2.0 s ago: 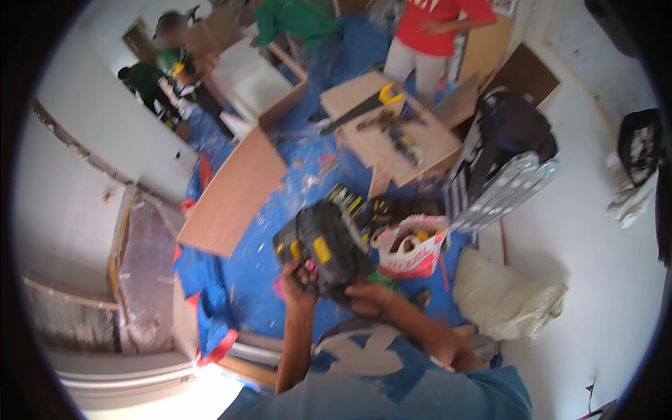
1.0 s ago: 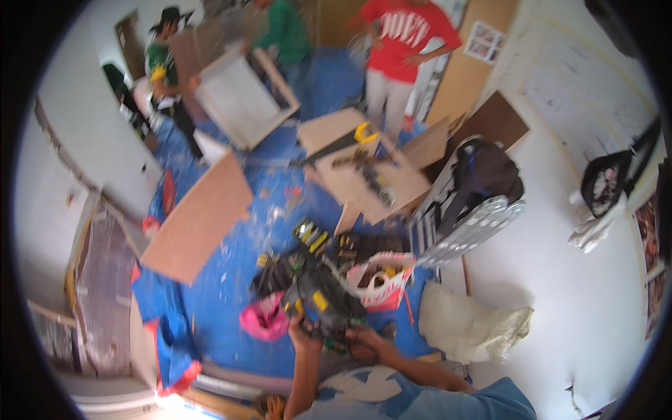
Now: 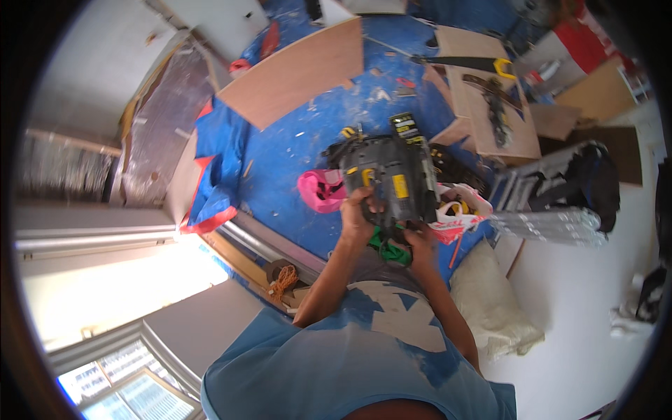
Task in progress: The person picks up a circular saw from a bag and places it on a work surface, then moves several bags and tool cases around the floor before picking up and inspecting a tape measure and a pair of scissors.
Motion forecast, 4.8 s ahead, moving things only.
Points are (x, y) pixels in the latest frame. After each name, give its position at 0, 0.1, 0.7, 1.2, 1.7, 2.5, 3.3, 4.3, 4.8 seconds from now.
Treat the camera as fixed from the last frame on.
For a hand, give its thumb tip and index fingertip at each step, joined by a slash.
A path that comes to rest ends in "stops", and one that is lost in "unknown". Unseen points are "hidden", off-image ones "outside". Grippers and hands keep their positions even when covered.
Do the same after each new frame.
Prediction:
black and yellow jigsaw: (391, 184) (389, 181) (412, 202) (485, 268) (496, 283) (470, 303) (389, 319) (371, 294) (400, 284)
left hand: (369, 188)/(369, 192) (365, 186)/(364, 191) (427, 213)/(418, 207) (507, 292)/(495, 266) (509, 274)/(509, 261) (323, 240)/(321, 238) (269, 159)/(269, 159) (270, 199)/(270, 201) (287, 181)/(288, 178)
right hand: (413, 231)/(410, 226) (436, 229)/(430, 228) (418, 258)/(432, 231) (480, 295)/(488, 290) (494, 293)/(495, 290) (464, 311)/(469, 316) (383, 329)/(386, 332) (358, 309)/(364, 314) (389, 290)/(403, 296)

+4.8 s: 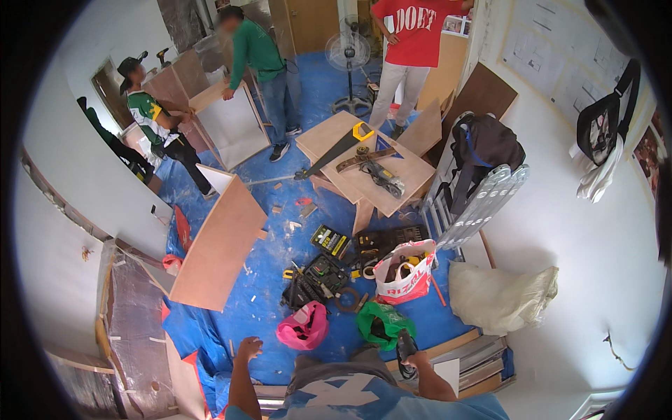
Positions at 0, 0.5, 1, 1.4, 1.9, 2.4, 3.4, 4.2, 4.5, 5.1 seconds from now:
black and yellow jigsaw: (405, 353) (376, 372) (367, 374) (359, 376) (348, 379) (334, 340) (298, 321) (292, 323) (289, 329) (281, 337)
pink tote bag: (302, 327) (302, 327) (302, 327) (302, 327) (302, 327) (302, 327) (284, 311) (287, 316) (285, 315) (283, 321)
left hand: (260, 344)/(260, 342) (230, 362)/(232, 363) (211, 335)/(211, 334) (249, 332)/(252, 333) (233, 343)/(230, 339) (299, 325)/(302, 320) (276, 301)/(280, 301) (271, 309)/(274, 310) (265, 308)/(266, 310) (261, 327)/(267, 327)
right hand: (400, 364)/(416, 358) (370, 380)/(389, 376) (323, 404)/(334, 406) (327, 416)/(335, 419) (352, 396)/(361, 395) (332, 358)/(338, 361) (297, 339)/(302, 335) (297, 334)/(300, 330) (290, 344)/(294, 340) (289, 338)/(292, 337)

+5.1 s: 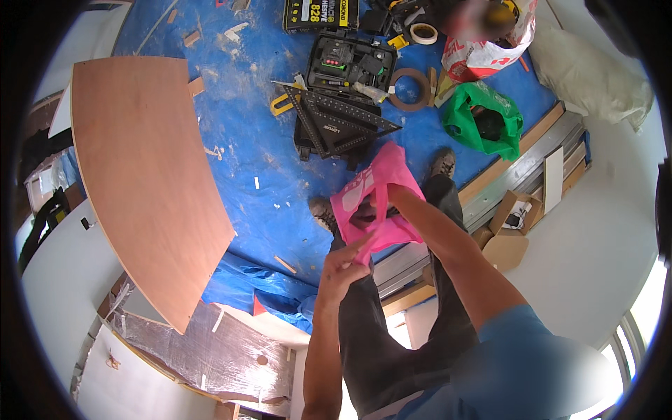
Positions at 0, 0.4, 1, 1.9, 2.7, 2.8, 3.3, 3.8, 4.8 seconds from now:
black and yellow jigsaw: (368, 210) (370, 195) (370, 195) hidden hidden hidden hidden hidden hidden
pink tote bag: (380, 202) (389, 192) (381, 188) (391, 195) (417, 168) (432, 161) (455, 141) (457, 144) (441, 130)
left hand: (362, 262)/(368, 249) (347, 239)/(353, 238) (358, 231)/(356, 236) (413, 233)/(413, 241) (500, 208)/(487, 225) (506, 199)/(496, 211) (481, 179)/(464, 149) (439, 213)/(438, 180) (361, 87)/(372, 75)
right hand: (382, 203)/(380, 196) (390, 196)/(386, 181) (425, 209)/(438, 195) (391, 226)/(401, 221) (451, 196)/(448, 193) (461, 188)/(458, 186) (498, 226)/(503, 222) (465, 312)/(466, 304) (433, 203)/(433, 196)

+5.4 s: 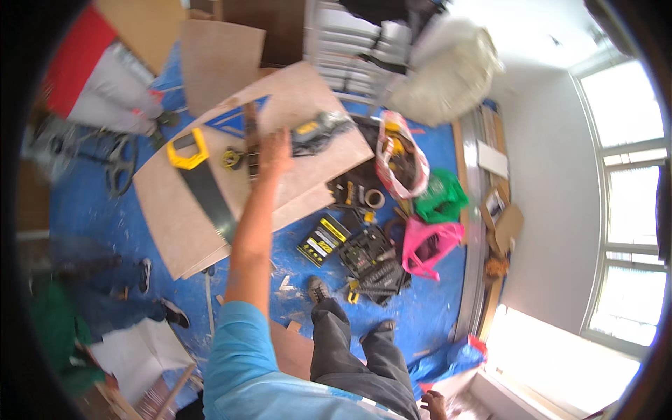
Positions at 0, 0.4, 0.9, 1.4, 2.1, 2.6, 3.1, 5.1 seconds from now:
pink tote bag: (430, 247) (430, 247) (430, 247) (430, 247) (446, 241) (450, 239) (443, 245) (490, 242)
gray angle grinder with wrapped cord: (318, 131) (318, 131) (435, 300) (449, 267) (444, 260) (442, 238) (441, 237) hidden
left hand: (289, 154)/(288, 127) (326, 172)/(322, 169) (437, 334)/(428, 314) (441, 254)/(441, 242) (474, 248)/(475, 249) (475, 251)/(472, 255) (478, 256)/(478, 257) (497, 257)/(498, 259)
right hand: (427, 395)/(427, 391) (412, 407)/(408, 408) (454, 322)/(438, 302) (445, 271)/(440, 272) (442, 261)/(433, 262) (442, 240)/(435, 241) (459, 262)/(461, 258) (505, 243)/(501, 250)

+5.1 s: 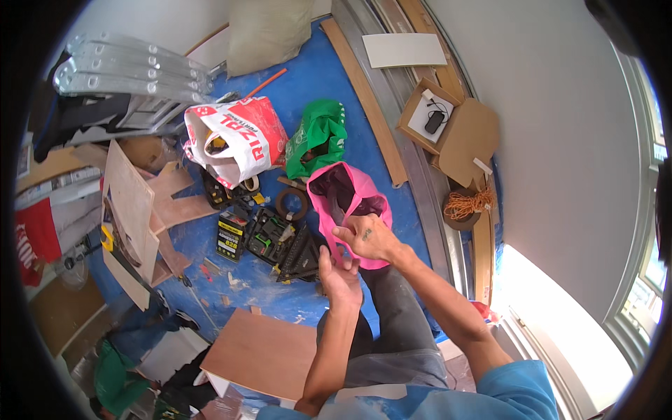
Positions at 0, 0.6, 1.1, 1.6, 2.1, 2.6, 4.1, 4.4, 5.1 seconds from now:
pink tote bag: (350, 210) (370, 232) (361, 226) (305, 111) (289, 50) (299, 69) (304, 60) stops
left hand: (326, 255)/(336, 255) (397, 266)/(411, 260) (281, 318)/(286, 315) (321, 367)/(324, 365) (419, 334)/(423, 331) (481, 311)/(484, 309) (355, 275)/(350, 273) (356, 278)/(345, 267) (328, 246)/(328, 248)
right hand: (338, 227)/(351, 232) (427, 254)/(407, 266) (389, 232)/(394, 244) (330, 32)/(342, 62) (305, 4)/(304, 2) (307, 30)/(307, 26) (336, 64)/(339, 68) (381, 240)/(378, 231) (378, 283)/(382, 283)

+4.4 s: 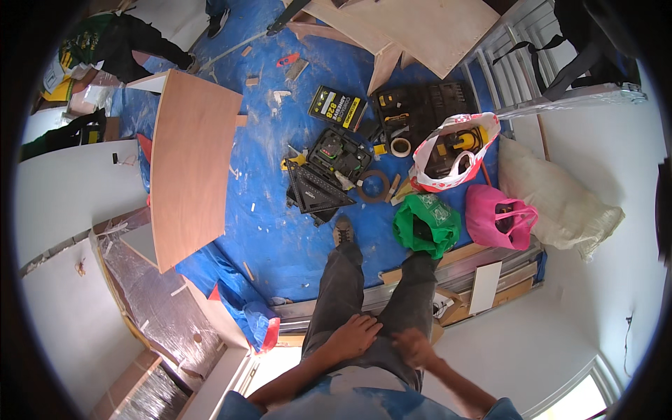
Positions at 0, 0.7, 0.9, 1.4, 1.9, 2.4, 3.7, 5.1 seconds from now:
brown roll of edge banding: (373, 186) (373, 186) (373, 186) (373, 186) (374, 197) (370, 196) (477, 168) (449, 155)
small wooden-handled brush: (393, 188) (393, 188) (393, 188) (393, 188) (396, 209) (452, 152) hidden hidden
white and red printed tote bag: (454, 152) (454, 152) (454, 152) (454, 152) (454, 152) (454, 152) (459, 149) (468, 159)
left hand: (377, 337)/(379, 323) (372, 281)/(367, 276) (369, 229)/(365, 222) (365, 204)/(366, 196) (371, 206)/(369, 200) (373, 205)/(360, 205) (455, 170)/(453, 153) (468, 171)/(467, 156)
right hand: (400, 344)/(401, 336) (363, 339)/(359, 337) (379, 237)/(381, 234) (385, 178)/(395, 180) (402, 203)/(402, 200) (447, 159)/(455, 151) (473, 168)/(485, 178) (435, 190)/(439, 180)

